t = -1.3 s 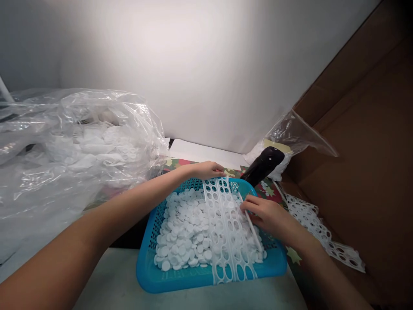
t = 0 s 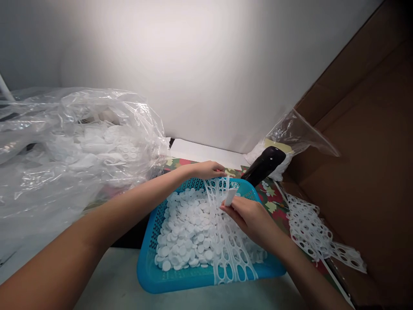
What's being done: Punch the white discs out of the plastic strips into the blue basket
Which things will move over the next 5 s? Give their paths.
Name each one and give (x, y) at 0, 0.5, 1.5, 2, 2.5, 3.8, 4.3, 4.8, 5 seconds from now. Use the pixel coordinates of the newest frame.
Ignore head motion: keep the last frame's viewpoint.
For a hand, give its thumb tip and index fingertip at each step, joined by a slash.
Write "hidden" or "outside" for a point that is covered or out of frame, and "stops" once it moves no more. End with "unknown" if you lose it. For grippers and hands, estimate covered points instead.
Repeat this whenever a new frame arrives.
white craft knife: (230, 197) (263, 189) (231, 202) (303, 197) (246, 226) (249, 223) stops
right hand: (225, 209)/(235, 219) (249, 198)/(241, 200) (229, 210)/(239, 220) (269, 198)/(260, 195) (245, 204)/(236, 198) (236, 191)/(232, 195) (233, 184)/(227, 187) (237, 202)/(230, 205) (235, 204)/(232, 207)

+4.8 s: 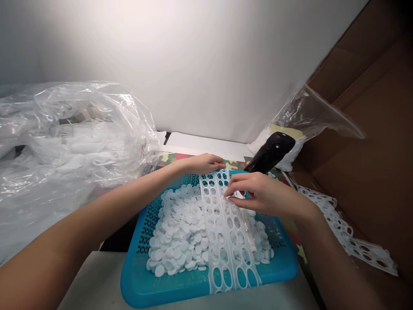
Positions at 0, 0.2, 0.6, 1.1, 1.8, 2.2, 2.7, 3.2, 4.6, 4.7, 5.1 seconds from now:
white perforated plastic strip: (226, 228) (226, 228) (226, 228) (232, 226) (229, 221) (230, 221) (232, 222) (234, 223) (230, 223) stops
white craft knife: (248, 226) (248, 226) (248, 226) (248, 226) (248, 226) (248, 226) hidden hidden (279, 195) (284, 195) (266, 160)
left hand: (227, 167)/(218, 173) (227, 167)/(218, 172) (227, 167)/(218, 173) (225, 168)/(218, 172) (222, 160)/(215, 166) (221, 162)/(215, 167) (223, 163)/(215, 168) stops
right hand: (235, 200)/(227, 203) (233, 203)/(230, 205) (225, 195)/(229, 202) (234, 177)/(229, 179) (236, 191)/(228, 192) (233, 185)/(235, 184) (237, 196)/(244, 186) (238, 208)/(247, 194) (265, 182)/(258, 181) (271, 180)/(257, 175) (251, 178)/(250, 185)

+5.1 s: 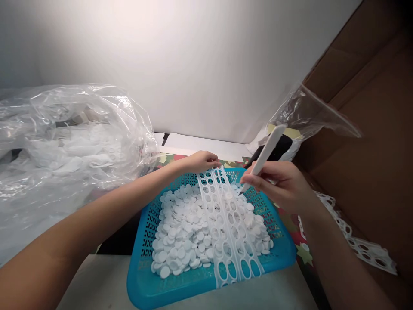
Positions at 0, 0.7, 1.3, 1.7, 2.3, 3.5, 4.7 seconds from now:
white perforated plastic strip: (227, 225) (230, 227) (227, 225) (228, 225) (228, 226) (233, 222) (226, 235)
white craft knife: (262, 160) (224, 182) (257, 158) (244, 203) hidden (255, 224) (255, 224)
blue plastic basket: (209, 231) (209, 231) (209, 231) (209, 231) (209, 231) (209, 231) (210, 240)
left hand: (221, 165)/(217, 169) (222, 165)/(214, 170) (222, 165)/(215, 170) (222, 165)/(214, 170) (222, 165)/(214, 170) (223, 167)/(214, 172) (227, 172)/(217, 175)
right hand: (246, 179)/(246, 185) (223, 195)/(235, 201) (241, 174)/(244, 184) (241, 194)/(249, 202) (229, 200)/(229, 204) (239, 170)/(237, 172) (241, 201)/(227, 198)

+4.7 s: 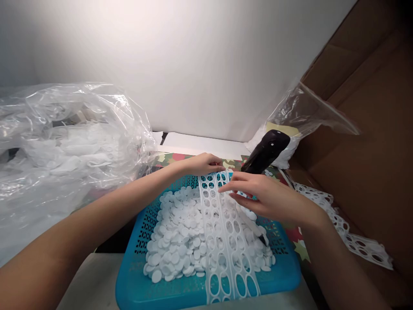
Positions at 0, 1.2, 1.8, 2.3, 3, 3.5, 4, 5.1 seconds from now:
white perforated plastic strip: (224, 232) (232, 229) (233, 226) (228, 228) (234, 226) (235, 225) (226, 229) (234, 246)
left hand: (225, 170)/(215, 174) (225, 171)/(214, 173) (224, 170)/(213, 172) (224, 166)/(213, 170) (223, 169)/(212, 172) (223, 169)/(214, 172) (225, 168)/(220, 169) (227, 219)/(222, 217)
right hand: (238, 198)/(224, 196) (244, 177)/(242, 182) (238, 167)/(235, 170) (243, 194)/(238, 198) (244, 174)/(242, 179) (245, 169)/(241, 173) (236, 201)/(235, 207) (238, 221)/(237, 226)

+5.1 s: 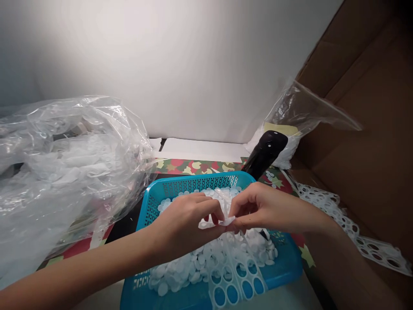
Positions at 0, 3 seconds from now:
white perforated plastic strip: (232, 257) outside
left hand: (224, 227)/(219, 225) (220, 264)/(199, 256)

